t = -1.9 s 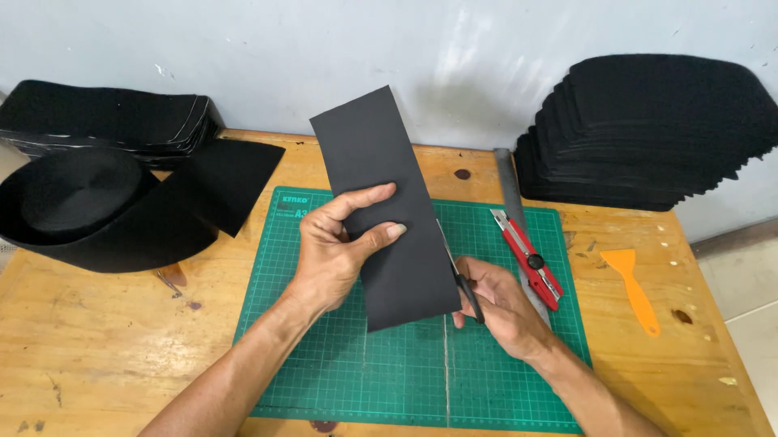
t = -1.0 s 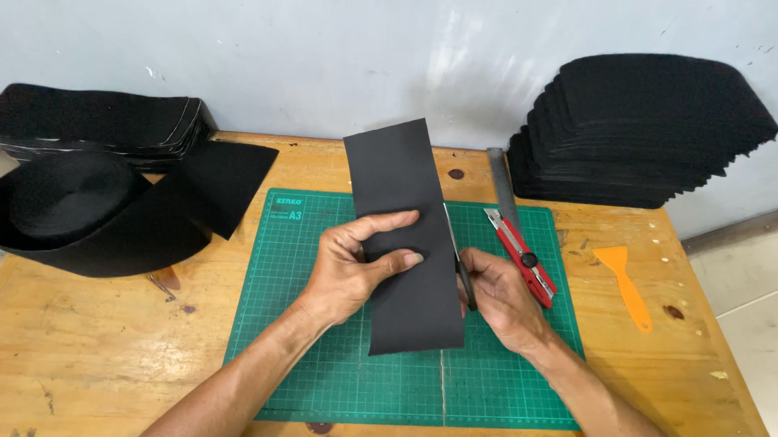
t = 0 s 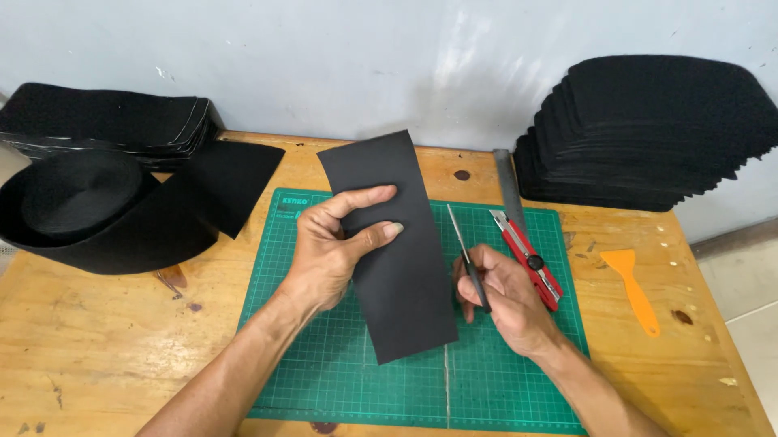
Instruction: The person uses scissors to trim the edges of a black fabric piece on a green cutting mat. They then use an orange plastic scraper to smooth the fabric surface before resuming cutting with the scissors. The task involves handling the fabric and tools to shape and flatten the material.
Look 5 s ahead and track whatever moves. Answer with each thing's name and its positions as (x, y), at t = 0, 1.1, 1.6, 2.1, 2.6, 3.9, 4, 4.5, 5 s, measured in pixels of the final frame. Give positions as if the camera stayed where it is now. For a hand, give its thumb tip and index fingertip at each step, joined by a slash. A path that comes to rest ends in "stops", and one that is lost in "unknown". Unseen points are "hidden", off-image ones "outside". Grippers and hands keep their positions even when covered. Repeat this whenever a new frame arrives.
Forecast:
black rectangular fabric piece: (395, 251) (408, 269) (419, 286) (425, 299) (429, 316) (370, 325) (376, 322) (387, 306) (353, 263)
black-handled scissors: (468, 261) (461, 269) (466, 262) (473, 254) (490, 240) (455, 260) (459, 258) (456, 255) (440, 281)
left hand: (398, 229)/(391, 191) (415, 248)/(412, 206) (427, 265)/(427, 220) (433, 280)/(434, 229) (439, 300)/(449, 254) (418, 289)/(405, 277) (425, 285)/(414, 245) (429, 281)/(409, 277) (387, 236)/(359, 227)
right hand: (460, 286)/(465, 287) (455, 291)/(467, 298) (453, 281)/(461, 290) (458, 270)/(463, 284) (475, 254)/(479, 267) (439, 291)/(461, 265) (441, 286)/(465, 262) (440, 282)/(464, 259) (441, 305)/(447, 318)

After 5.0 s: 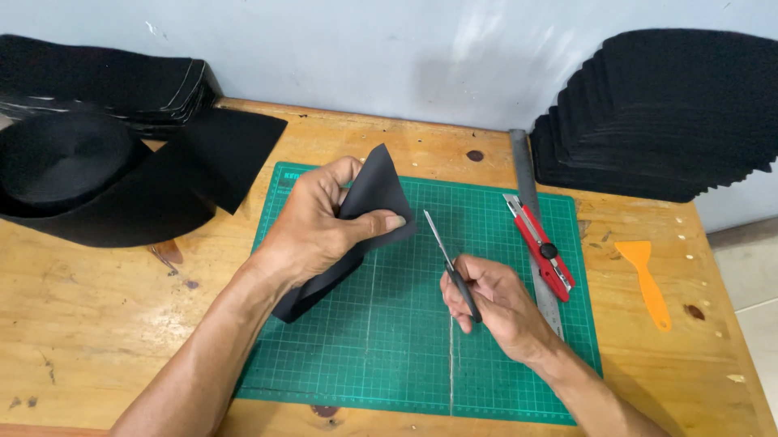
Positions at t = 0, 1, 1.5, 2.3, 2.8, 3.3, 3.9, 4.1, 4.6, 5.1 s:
black rectangular fabric piece: (361, 246) (348, 256) (344, 257) (347, 259) (348, 261) (350, 259) (350, 259) (349, 260) (352, 269) (358, 273)
black-handled scissors: (451, 268) (440, 271) (437, 271) stops
left hand: (398, 219)/(368, 208) (396, 214)/(360, 204) (397, 217)/(365, 197) (396, 218)/(377, 200) (397, 224)/(371, 209) (399, 221)/(378, 206) (399, 220)/(381, 202) (399, 221)/(383, 201) (406, 231)/(387, 215) (410, 240)/(382, 224)
right hand: (452, 293)/(457, 306) (436, 293)/(433, 307) (434, 295)/(430, 307) (423, 293)/(434, 308) (434, 297)/(443, 314) (433, 297)/(437, 311) (434, 291)/(437, 311) (434, 298)/(437, 313) (430, 296)/(433, 309) (430, 298)/(430, 308)

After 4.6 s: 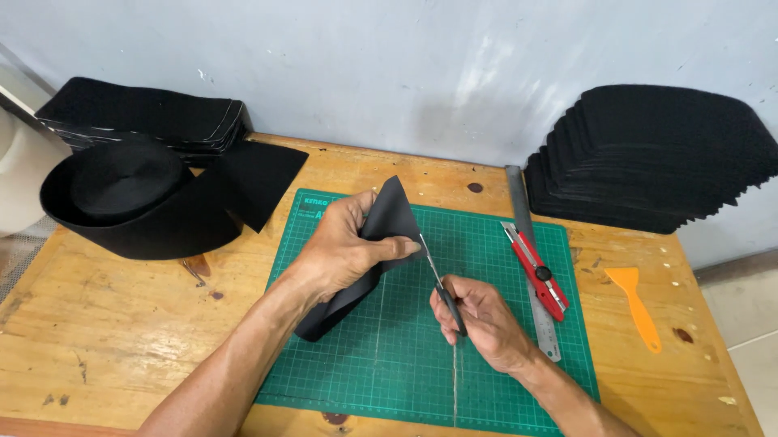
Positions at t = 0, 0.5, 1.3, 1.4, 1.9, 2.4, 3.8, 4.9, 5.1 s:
black rectangular fabric piece: (368, 278) (373, 282) (392, 289) (392, 286) (383, 273) (383, 272) (389, 285) (380, 288) (377, 289)
black-handled scissors: (440, 285) (439, 284) (477, 262) (472, 263) (448, 280) (450, 280) (448, 279) (454, 282) (448, 288)
left hand: (416, 246)/(399, 232) (419, 254)/(395, 239) (434, 253)/(412, 243) (431, 252)/(413, 239) (418, 237)/(393, 230) (419, 237)/(392, 229) (427, 254)/(407, 240) (414, 234)/(404, 223) (413, 237)/(406, 224)
right hand: (437, 306)/(439, 318) (436, 308)/(436, 318) (452, 284)/(464, 276) (450, 285)/(461, 277) (447, 305)/(444, 313) (448, 303)/(441, 310) (441, 300)/(440, 313) (444, 303)/(448, 314) (435, 309)/(446, 321)

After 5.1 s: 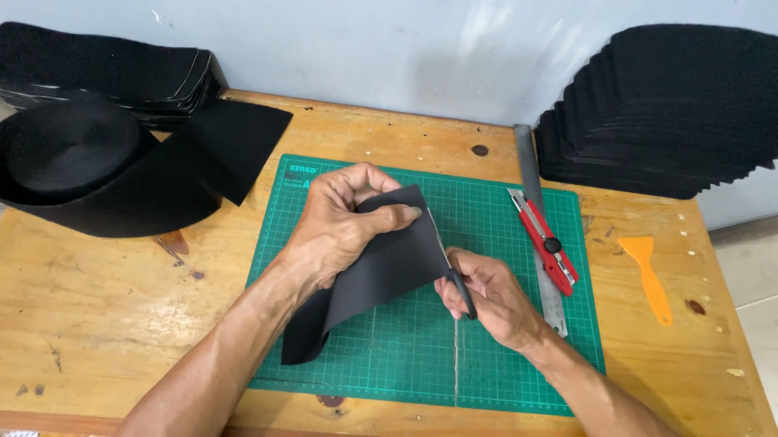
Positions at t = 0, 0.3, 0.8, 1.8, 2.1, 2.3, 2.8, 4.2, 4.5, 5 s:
black rectangular fabric piece: (371, 269) (370, 268) (368, 272) (371, 274) (371, 278) (371, 276) (369, 278) (372, 288) stops
left hand: (411, 211)/(403, 196) (411, 211)/(405, 194) (415, 215)/(409, 197) (413, 213)/(412, 206) (415, 215)/(417, 211) (414, 216)/(416, 211) (413, 215)/(417, 211) (421, 213)/(414, 219) stops
right hand: (436, 290)/(447, 302) (434, 286)/(448, 303) (429, 285)/(448, 301) (425, 290)/(448, 304) (426, 288)/(445, 305) (428, 286)/(445, 303) (428, 290)/(444, 304) (442, 291)/(444, 304) (451, 286)/(453, 307) (459, 287)/(449, 308)

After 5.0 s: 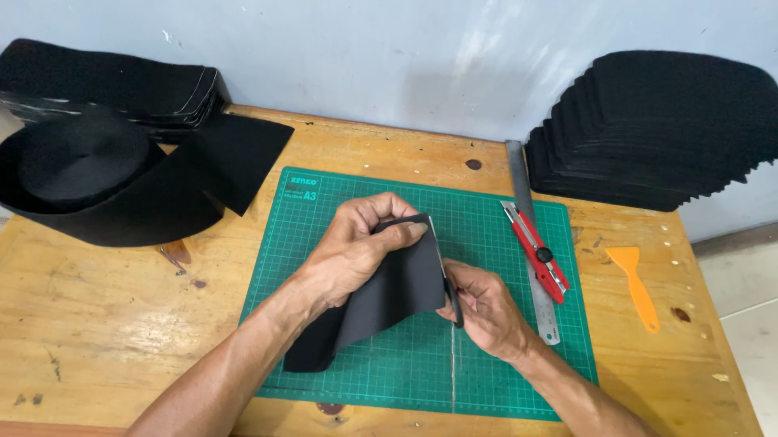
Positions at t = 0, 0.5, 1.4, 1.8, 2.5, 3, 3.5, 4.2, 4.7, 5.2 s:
black rectangular fabric piece: (373, 296) (372, 298) (376, 298) (374, 298) (373, 298) (367, 289) (351, 266) (374, 287) (384, 328) (359, 263)
black-handled scissors: (446, 276) (447, 277) (452, 281) (449, 279) (447, 276) (476, 255) (583, 227) (538, 230) (470, 255) (550, 249)
left hand: (421, 225)/(416, 232) (423, 228)/(420, 233) (423, 227)/(416, 233) (423, 228)/(420, 233) (417, 231)/(423, 228) (409, 226)/(415, 221) (390, 207)/(386, 202) (416, 237)/(411, 226) (467, 299)/(448, 273) (391, 207)/(387, 183)
right hand: (457, 294)/(446, 315) (432, 293)/(441, 312) (442, 301)/(439, 312) (455, 295)/(450, 316) (431, 291)/(454, 312) (480, 264)/(476, 302) (617, 272)/(522, 254) (514, 250)/(516, 240) (457, 283)/(481, 243) (519, 275)/(516, 267)

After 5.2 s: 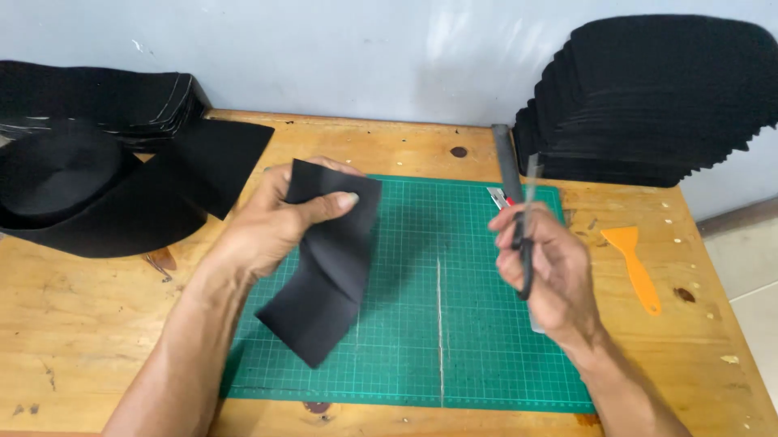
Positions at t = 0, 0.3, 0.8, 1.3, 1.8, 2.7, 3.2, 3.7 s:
black rectangular fabric piece: (331, 257) (372, 269) (398, 264) (396, 265) (394, 264) (412, 291) stops
black-handled scissors: (528, 231) (463, 254) (478, 240) (472, 240) (469, 242) (469, 247) stops
left hand: (358, 199)/(355, 175) (419, 196)/(407, 181) (446, 185)/(437, 174) (446, 187)/(438, 180) (445, 190)/(435, 181) (459, 203)/(447, 198) stops
right hand: (495, 259)/(496, 252) (472, 271)/(467, 293) (470, 259)/(486, 289) (465, 259)/(481, 287) (463, 261)/(481, 290) (458, 265)/(461, 281) (454, 270)/(437, 264) (453, 271)/(436, 264)

